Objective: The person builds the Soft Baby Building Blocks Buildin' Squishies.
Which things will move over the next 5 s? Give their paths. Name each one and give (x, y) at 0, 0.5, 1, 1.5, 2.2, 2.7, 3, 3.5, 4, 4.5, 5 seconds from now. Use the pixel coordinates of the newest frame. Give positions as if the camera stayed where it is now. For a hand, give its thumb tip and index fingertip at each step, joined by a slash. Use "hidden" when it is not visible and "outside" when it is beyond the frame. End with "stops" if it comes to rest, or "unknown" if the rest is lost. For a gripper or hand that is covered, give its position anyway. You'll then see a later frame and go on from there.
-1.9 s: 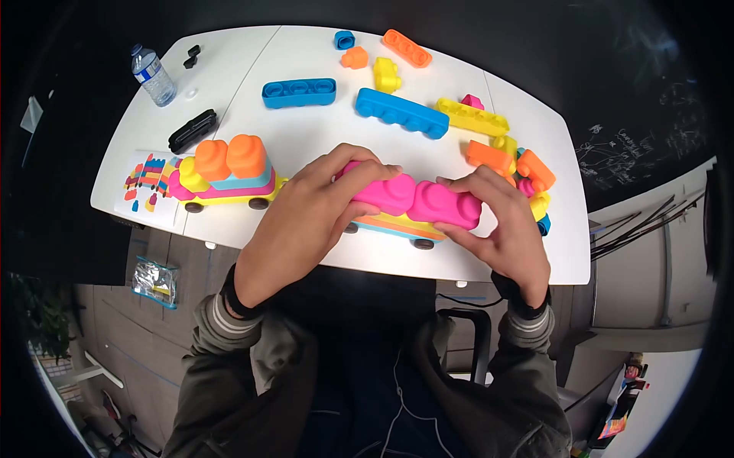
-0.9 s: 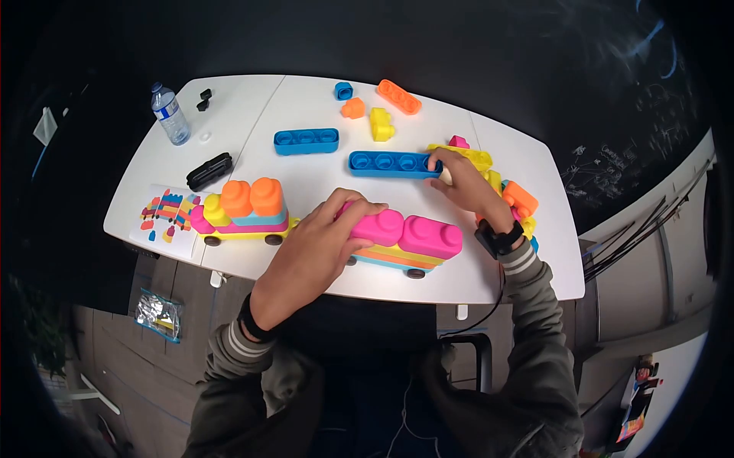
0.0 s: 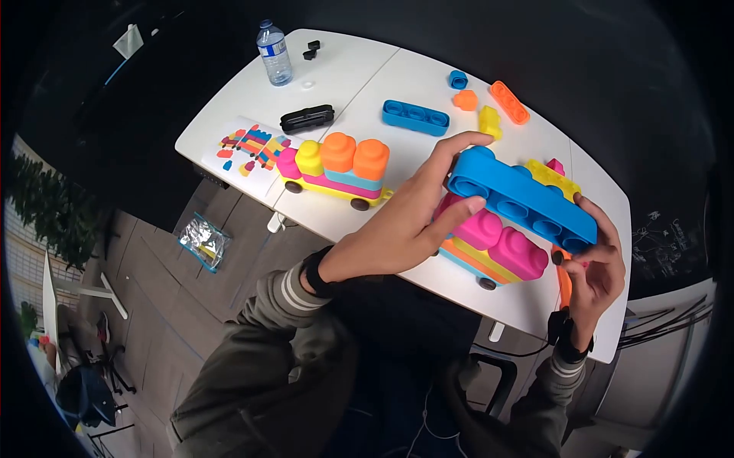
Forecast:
long blue four-stud block: (522, 199) (511, 217) (510, 227) (525, 245) (574, 258) (571, 251) (562, 243) (546, 238) (540, 233) (534, 231) (534, 229)
small orange one-stud block: (464, 101) (464, 101) (464, 101) (464, 101) (483, 94) (496, 89) (572, 188) (545, 181) (533, 180) (521, 178) (511, 189)
teal wheeled wagon with stacked blocks: (473, 261) (473, 261) (473, 261) (493, 272) (530, 274) (530, 270) (524, 265) (507, 263) (511, 265) (505, 262) (497, 253)
pink two-stud block: (518, 253) (518, 253) (518, 253) (523, 271) (560, 282) (558, 278) (555, 274) (542, 268) (535, 263) (528, 259) (525, 254)
pink two-stud block: (470, 222) (470, 222) (470, 222) (486, 250) (543, 246) (538, 242) (529, 237) (515, 244) (512, 247) (504, 245) (498, 238)
left hand: (481, 200)/(482, 142) (466, 230)/(497, 210) (468, 230)/(499, 207) (481, 253)/(498, 210) (474, 106)/(474, 83) (495, 99)/(490, 71) (559, 177)/(585, 168) (514, 207)/(541, 194) (504, 207)/(530, 189) (491, 204)/(515, 184) (502, 215)/(508, 162)
right hand: (547, 267)/(572, 254) (533, 261)/(563, 236) (511, 273)/(540, 253) (527, 275)/(555, 261) (564, 284)/(591, 279) (563, 280)/(588, 275) (559, 276)/(585, 269) (550, 269)/(577, 260) (543, 265)/(571, 255) (536, 262)/(562, 239) (533, 259)/(560, 227)

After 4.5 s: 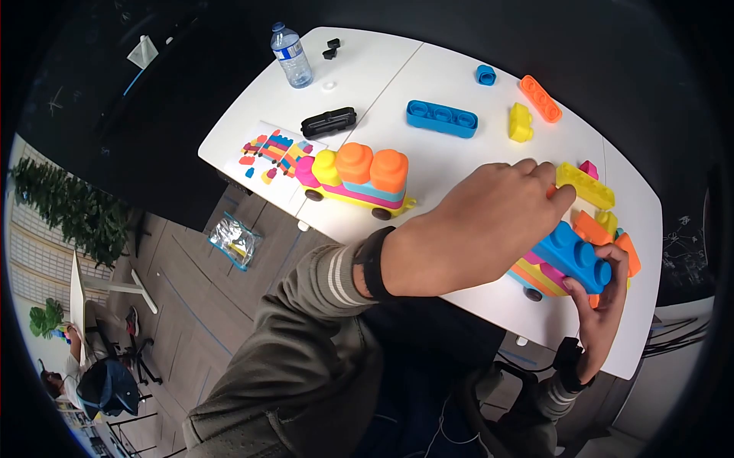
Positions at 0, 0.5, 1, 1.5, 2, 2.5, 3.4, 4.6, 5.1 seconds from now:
long blue four-stud block: (563, 246) (562, 243) (556, 233) (553, 223) (495, 169) stops
small orange one-stud block: (550, 191) (538, 200) (530, 187) (524, 180) (447, 124) stops
teal wheeled wagon with stacked blocks: (531, 277) (523, 268) (517, 260) (544, 276) (471, 211) stops
pink two-stud block: (555, 275) (551, 270) (547, 264) (528, 234) (507, 205) stops
pink two-stud block: (532, 258) (525, 250) (520, 239) (487, 207) (449, 175) stops
orange wheeled base: (593, 300) (593, 300) (593, 300) (593, 300) (598, 282) (590, 284) (546, 297) (546, 292) (539, 279)
left hand: (517, 221)/(544, 200) (528, 233)/(537, 174) (525, 211)/(541, 155) (537, 257)/(557, 223) (506, 316)/(541, 277) (507, 304)/(528, 258) (517, 278)/(518, 270) (503, 296)/(506, 281) (498, 275)/(499, 259)
right hand: (563, 279)/(592, 256) (561, 275)/(590, 242) (558, 271)/(587, 239) (549, 262)/(581, 228) (588, 287)/(607, 259) (592, 308)/(603, 280) (548, 314)/(553, 283) (615, 275)/(621, 269) (535, 152)/(529, 124)

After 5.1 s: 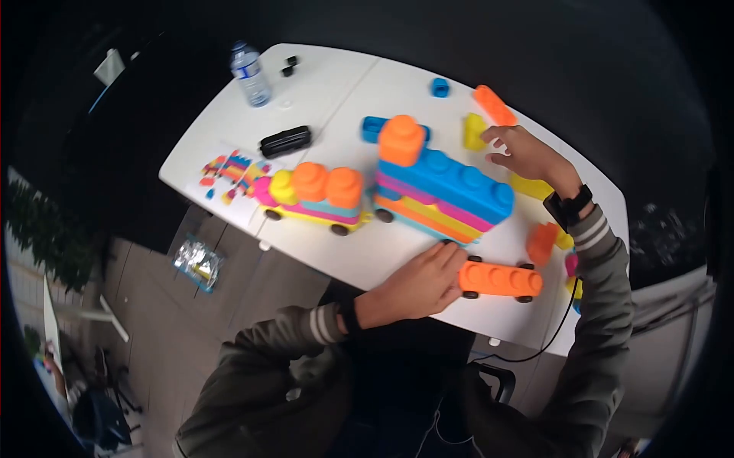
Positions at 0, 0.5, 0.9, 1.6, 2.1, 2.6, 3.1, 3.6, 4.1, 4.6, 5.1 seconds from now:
orange wheeled base: (499, 279) (478, 280) (485, 279) (510, 288) (505, 289) (505, 286) (479, 288) (466, 288) (505, 284) (513, 293) (511, 293)
blue three-stud block: (374, 129) (387, 122) (508, 165) (501, 273) (490, 273) (496, 280) stops
small yellow one-stud block: (576, 285) (576, 285) (576, 285) (576, 285) (576, 285) (570, 290) (566, 298) (541, 298) (535, 301) (534, 309) (534, 309)
left hand: (457, 280)/(457, 264) (457, 280)/(459, 264) (454, 277)/(460, 263) (458, 267)/(459, 260) (453, 262)/(454, 256) (452, 265)/(455, 259) (453, 266)/(455, 260) (444, 269)/(456, 258) (450, 263)/(454, 259) stops
right hand: (488, 159)/(481, 134) (431, 157)/(416, 127) (531, 175)/(523, 143) (488, 286)/(493, 251) (471, 296)/(489, 252) (564, 289)/(582, 265) (557, 303)/(571, 284) (532, 312)/(535, 280) (518, 314)/(530, 276) (550, 260)/(548, 229) (554, 269)/(558, 254)

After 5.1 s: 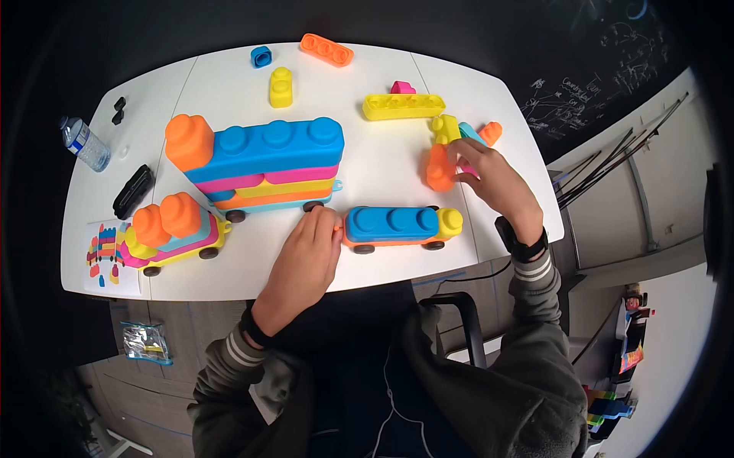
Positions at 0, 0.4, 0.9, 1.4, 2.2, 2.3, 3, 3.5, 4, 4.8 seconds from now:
orange wheeled base: (397, 242) (397, 242) (394, 244) (374, 248) (395, 253) (395, 252) (397, 258) (392, 257) (390, 256) (397, 255)
orange two-stud block: (440, 167) (452, 180) (399, 208) (384, 223) (381, 233) stops
orange two-stud block: (490, 133) (490, 133) (490, 133) (490, 133) (490, 136) (492, 120) (455, 219) (445, 225) (430, 234) (450, 229)
right hand: (454, 180)/(451, 163) (458, 190)/(452, 166) (397, 231)/(387, 184) (377, 251)/(378, 204) (494, 139)/(479, 118) (494, 131)/(488, 109) (451, 245)/(439, 209) (439, 255)/(430, 211) (426, 261)/(426, 211) (452, 162)/(451, 145)

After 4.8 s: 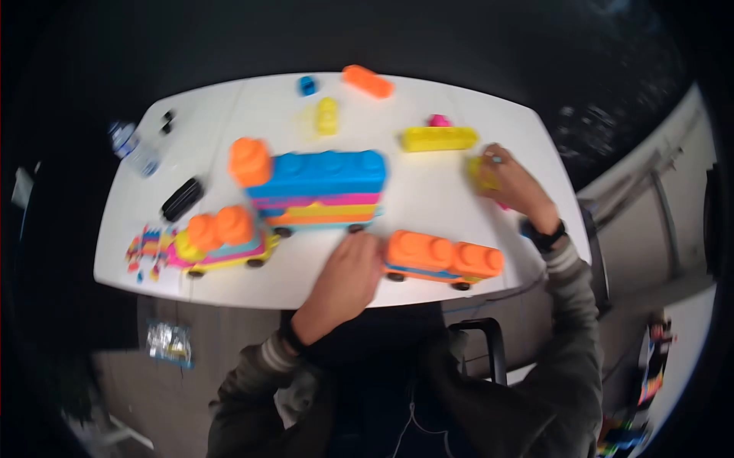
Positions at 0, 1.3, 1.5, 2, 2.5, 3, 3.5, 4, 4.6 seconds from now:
yellow two-stud block: (481, 174) (437, 226) (428, 234) (426, 243) stops
small yellow one-stud block: (523, 200) (523, 200) (523, 200) (523, 200) (523, 200) (527, 204) (541, 185) (479, 245) (472, 238)
right hand: (483, 192)/(483, 175) (453, 244)/(451, 218) (445, 261)/(446, 233) (438, 264)/(431, 228) (545, 173)/(532, 146) (522, 194)/(520, 185) (530, 197)/(539, 153) (477, 266)/(467, 219) (473, 264)/(463, 216)

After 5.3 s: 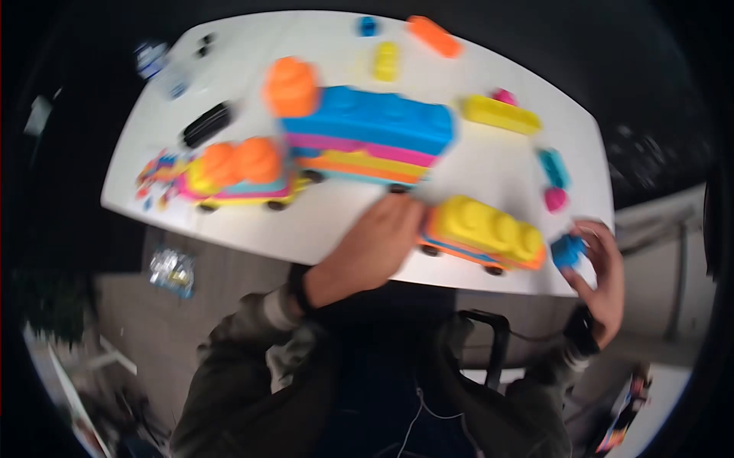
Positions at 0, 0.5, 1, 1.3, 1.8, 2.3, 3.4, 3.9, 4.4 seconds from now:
small blue one-stud block: (568, 251) (552, 253) (553, 240) (547, 239) (543, 246) stops
long yellow four-stud block: (501, 114) (501, 114) (501, 114) (501, 114) (501, 114) (506, 136) (517, 227) (521, 220) (523, 217)
right hand: (560, 272)/(574, 228) (546, 276)/(556, 228) (547, 260)/(549, 213) (541, 258)/(538, 212) (545, 202)/(535, 158) (526, 154)/(529, 116) (538, 261)/(541, 206) (544, 259)/(553, 204) (552, 248)/(555, 204)

